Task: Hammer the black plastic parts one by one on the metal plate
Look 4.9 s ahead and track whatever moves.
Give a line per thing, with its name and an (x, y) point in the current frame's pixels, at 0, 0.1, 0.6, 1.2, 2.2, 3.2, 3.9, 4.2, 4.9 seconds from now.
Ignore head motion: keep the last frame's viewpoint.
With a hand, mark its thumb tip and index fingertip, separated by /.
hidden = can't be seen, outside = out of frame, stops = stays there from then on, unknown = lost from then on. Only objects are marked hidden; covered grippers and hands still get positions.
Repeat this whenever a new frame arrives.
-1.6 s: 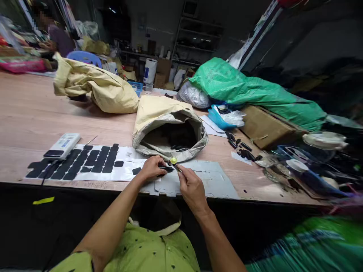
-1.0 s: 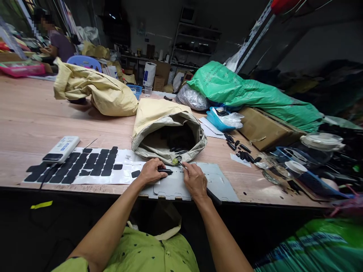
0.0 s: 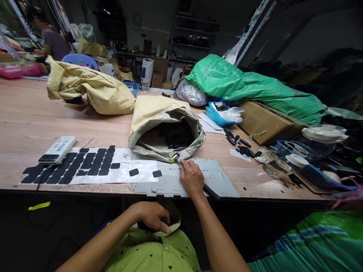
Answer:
small hammer with yellow-green head and black handle: (180, 162) (179, 163) (179, 163) (180, 162) (167, 171) (179, 163) stops
left hand: (167, 231)/(168, 226) (184, 204)/(185, 203) (168, 141)/(166, 139) (165, 168)/(165, 165) (161, 171)/(162, 169) (162, 171)/(162, 168) (157, 221)/(157, 218) (158, 228)/(159, 223) (174, 142)/(170, 144)
right hand: (182, 167)/(180, 161) (183, 167)/(181, 161) (182, 166)/(180, 160) (182, 166)/(181, 161) (171, 174)/(166, 166) (183, 166)/(179, 160) stops

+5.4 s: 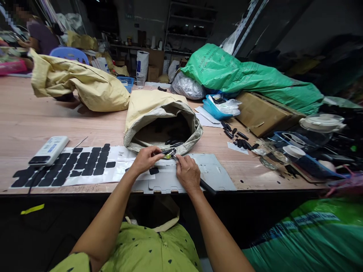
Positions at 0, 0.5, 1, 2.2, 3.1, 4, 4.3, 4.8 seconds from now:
small hammer with yellow-green head and black handle: (176, 158) (176, 159) (166, 163) (179, 159) stops
bunch of black plastic parts: (165, 152) (160, 165) (158, 164) (160, 165) hidden hidden hidden hidden
left hand: (164, 155)/(163, 155) (159, 167)/(159, 164) (159, 168)/(159, 164) (159, 168)/(159, 165) (153, 216)/(155, 212) (168, 143)/(171, 139) (166, 144)/(168, 141) (158, 170)/(160, 166)
right hand: (179, 162)/(176, 156) (179, 162)/(177, 156) (169, 168)/(164, 159) (182, 161)/(180, 155) stops

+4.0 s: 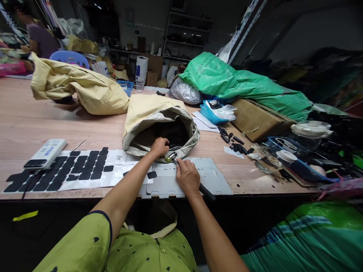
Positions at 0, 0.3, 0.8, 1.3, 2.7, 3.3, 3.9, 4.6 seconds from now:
left hand: (166, 146)/(169, 143) (164, 147)/(166, 145) (157, 173)/(158, 170) (156, 172)/(157, 168) (156, 171)/(157, 169) (158, 171)/(158, 178) (151, 219)/(152, 213) (173, 145)/(171, 145)

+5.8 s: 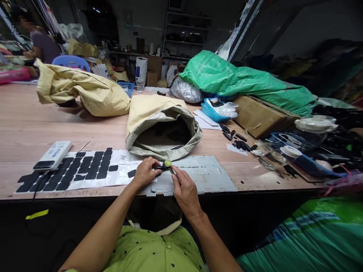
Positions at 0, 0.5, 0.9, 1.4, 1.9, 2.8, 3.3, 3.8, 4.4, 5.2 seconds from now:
small hammer with yellow-green head and black handle: (172, 170) (175, 168) (176, 166) (178, 160) stops
right hand: (174, 175)/(171, 166) (176, 173)/(173, 162) (178, 171)/(174, 161) (181, 165)/(179, 159) stops

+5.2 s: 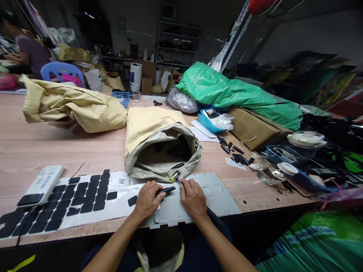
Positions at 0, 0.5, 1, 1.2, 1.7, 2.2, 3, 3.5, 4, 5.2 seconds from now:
small hammer with yellow-green head and black handle: (180, 181) (179, 181) (179, 180) (179, 181) (180, 181) (181, 182) (169, 213) (174, 212) (189, 191) (187, 190)
bunch of black plastic parts: (166, 190) (157, 246) hidden hidden hidden hidden hidden hidden hidden hidden
bunch of black plastic parts: hidden hidden hidden (180, 164) (181, 164) (158, 200) (155, 200) (157, 200) (158, 200) hidden
left hand: (164, 191)/(163, 191) (155, 249)/(157, 245) (178, 186)/(179, 185) (178, 165)/(179, 164) (178, 166)/(179, 163) (158, 204)/(160, 198) (158, 203)/(161, 199) (159, 203)/(162, 197) (159, 203)/(161, 196) (164, 190)/(166, 178)
right hand: (183, 185)/(181, 179) (182, 185)/(181, 180) (182, 185)/(181, 180) (182, 185)/(181, 180) (182, 185)/(181, 180) (183, 186)/(184, 183) (173, 224)/(167, 207) (178, 224)/(173, 207) (195, 197)/(191, 190) (194, 197)/(191, 189)

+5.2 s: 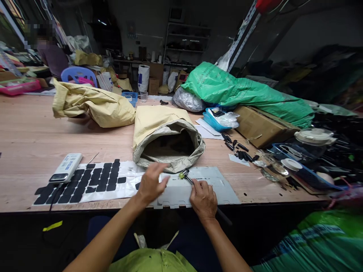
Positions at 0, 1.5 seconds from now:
small hammer with yellow-green head and black handle: (189, 180) (207, 169)
left hand: (168, 175)/(169, 165) (147, 145)/(141, 139)
right hand: (196, 186)/(193, 179) (209, 169)/(210, 166)

